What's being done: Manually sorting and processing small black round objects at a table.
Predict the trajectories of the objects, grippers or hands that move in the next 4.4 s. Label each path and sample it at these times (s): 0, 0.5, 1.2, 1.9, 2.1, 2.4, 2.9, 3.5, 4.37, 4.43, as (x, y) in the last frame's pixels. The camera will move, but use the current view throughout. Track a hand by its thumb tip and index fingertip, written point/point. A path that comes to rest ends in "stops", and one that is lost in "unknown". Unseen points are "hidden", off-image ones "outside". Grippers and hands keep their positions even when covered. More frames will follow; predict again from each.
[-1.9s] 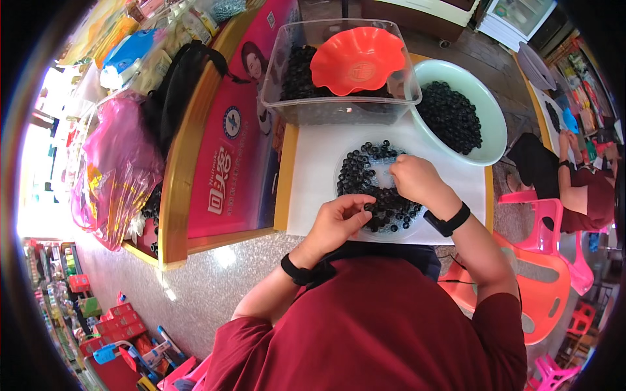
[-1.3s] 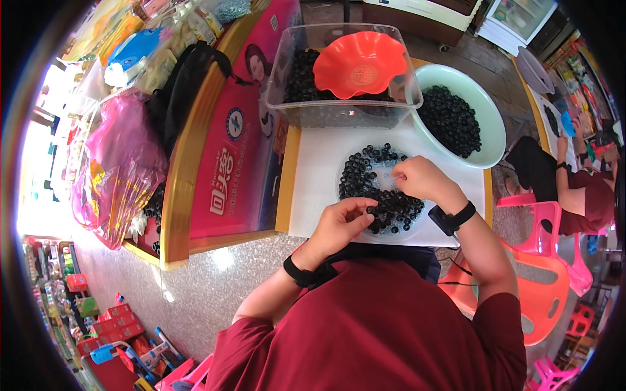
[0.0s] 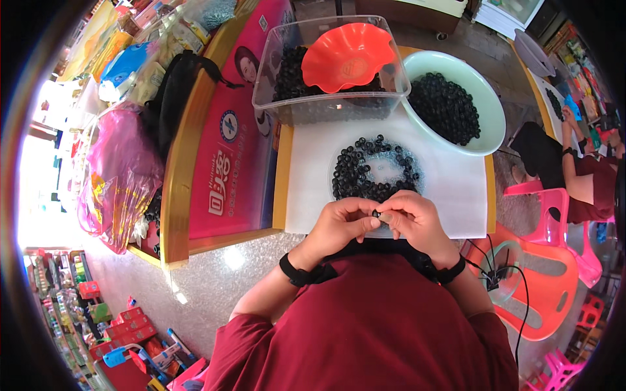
small black ring: (376, 214) (379, 221) (377, 229) (385, 216) (385, 217) (383, 214) (371, 214) (352, 201) stops
left hand: (376, 220)/(382, 210) (378, 229)/(380, 216) (381, 234)/(381, 227) (382, 223)/(384, 211) (381, 225)/(384, 211) (379, 220)/(383, 205) (372, 217)/(378, 210) (352, 207)/(355, 196) stops
right hand: (383, 216)/(380, 210) (388, 223)/(387, 217) (385, 229)/(381, 223) (399, 208)/(392, 205) (398, 207)/(391, 204) (392, 213)/(387, 208) (375, 215)/(374, 206) (396, 191)/(393, 184) (392, 182)/(389, 178) (387, 187)/(384, 184)

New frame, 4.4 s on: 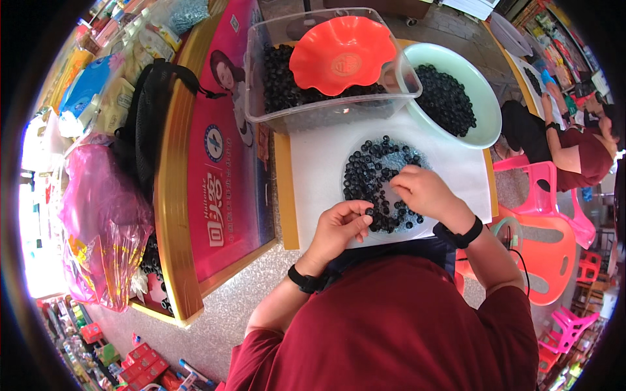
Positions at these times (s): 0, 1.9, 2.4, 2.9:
small black ring: (370, 212) (419, 221) (423, 230) (431, 254)
left hand: (368, 219)/(371, 207) (414, 227)/(420, 212) unknown
right hand: (399, 189)/(395, 186) (429, 228)/(429, 219) (430, 241)/(433, 229) (433, 262)/(424, 251)

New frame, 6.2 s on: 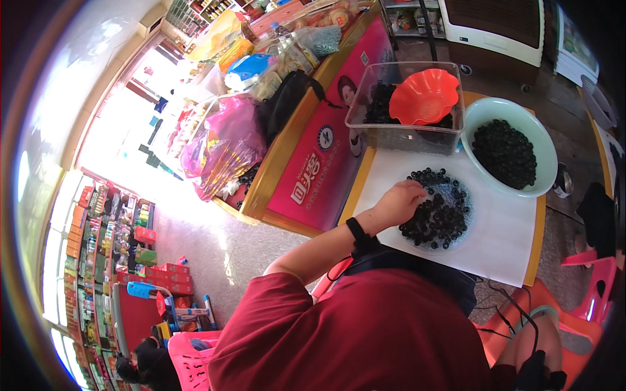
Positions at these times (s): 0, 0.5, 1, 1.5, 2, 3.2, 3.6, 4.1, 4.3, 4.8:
left hand: (419, 203)/(424, 197) (426, 229)/(435, 226) (427, 196)/(430, 194) (429, 194)/(430, 194) (427, 198)/(424, 197) (431, 197)/(426, 195) (435, 231)/(437, 237) (432, 196)/(435, 189) (436, 200)/(438, 195) (440, 208)/(440, 207)

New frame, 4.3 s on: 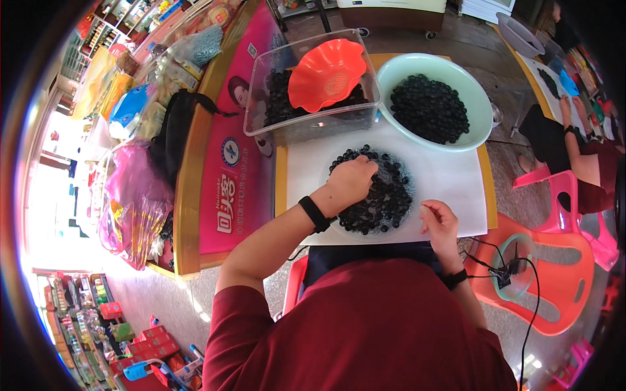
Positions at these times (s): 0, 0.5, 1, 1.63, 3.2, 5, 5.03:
small black ring: hidden hidden hidden hidden (365, 197) (348, 188) (345, 189)
left hand: (369, 181)/(370, 175) (377, 191)/(376, 189) (374, 197)/(383, 200) (375, 199)/(374, 188) (364, 203)/(365, 189) (349, 196)/(353, 184) (346, 196)/(350, 184)
right hand: (423, 211)/(422, 204) (413, 203)/(413, 197) (382, 192)/(384, 186) (378, 186)/(379, 182) (382, 197)/(385, 192) (376, 190)/(378, 189) (377, 194)/(378, 194)

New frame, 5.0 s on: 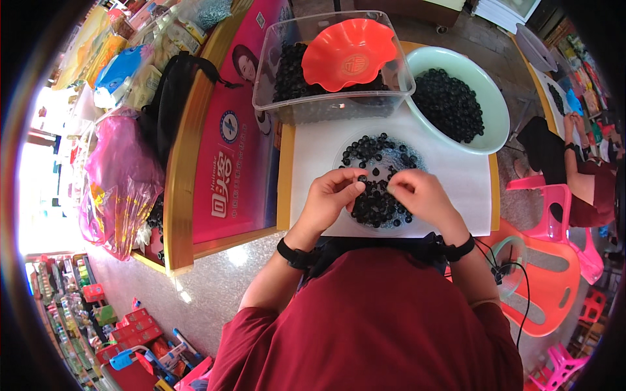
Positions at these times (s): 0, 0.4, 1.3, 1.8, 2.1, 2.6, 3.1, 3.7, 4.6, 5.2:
small black ring: (362, 179) (356, 188) (394, 196) (403, 198) (404, 199) (402, 228) (406, 198) hidden hidden hidden
small black ring: hidden hidden hidden hidden hidden hidden hidden (372, 209) (374, 202) (363, 196)
left hand: (363, 186)/(367, 174) (355, 193)/(360, 182) (393, 202)/(401, 189) (401, 207)/(406, 192) (401, 208)/(406, 191) (398, 235)/(409, 218) (392, 220)/(398, 208) (369, 214)/(371, 205) (368, 202)/(379, 202) (362, 202)/(368, 194)
right hand: (393, 187)/(394, 186) (385, 197)/(383, 195) (421, 192)/(413, 183) (417, 201)/(414, 193) (412, 203)/(412, 194) (407, 232)/(401, 223) (413, 203)/(407, 189) (385, 162)/(382, 157) (382, 207)/(373, 193) (390, 188)/(389, 186)

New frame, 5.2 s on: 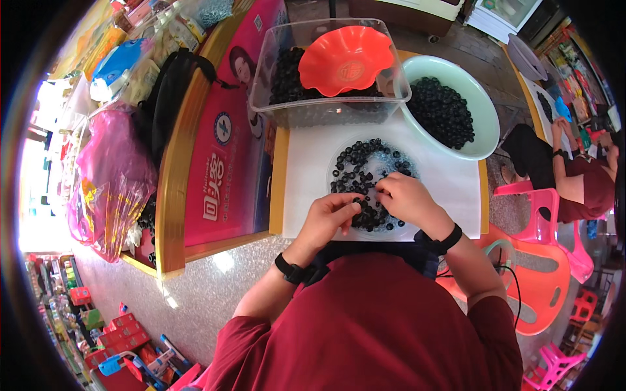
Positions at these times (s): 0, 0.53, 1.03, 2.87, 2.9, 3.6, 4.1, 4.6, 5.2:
small black ring: (357, 200) (362, 202) (364, 199) (376, 218) (376, 218) (356, 209) (358, 207) (361, 196) (387, 208)
small black round cap: hidden hidden hidden hidden hidden hidden hidden (385, 195) (395, 215)
left hand: (356, 206)/(362, 198) (361, 208)/(366, 195) (363, 205)/(367, 193) (377, 224)/(384, 209) (377, 225)/(384, 210) (357, 215)/(360, 202) (359, 213)/(361, 198) (361, 205)/(365, 188) (386, 217)/(391, 197)
right hand: (382, 193)/(382, 191) (378, 194)/(382, 194) (384, 193)/(381, 191) (382, 218)/(391, 216) (382, 218)/(391, 216) (374, 164)/(373, 163) (375, 170)/(376, 165) (387, 199)/(379, 189) (397, 221)/(397, 210)

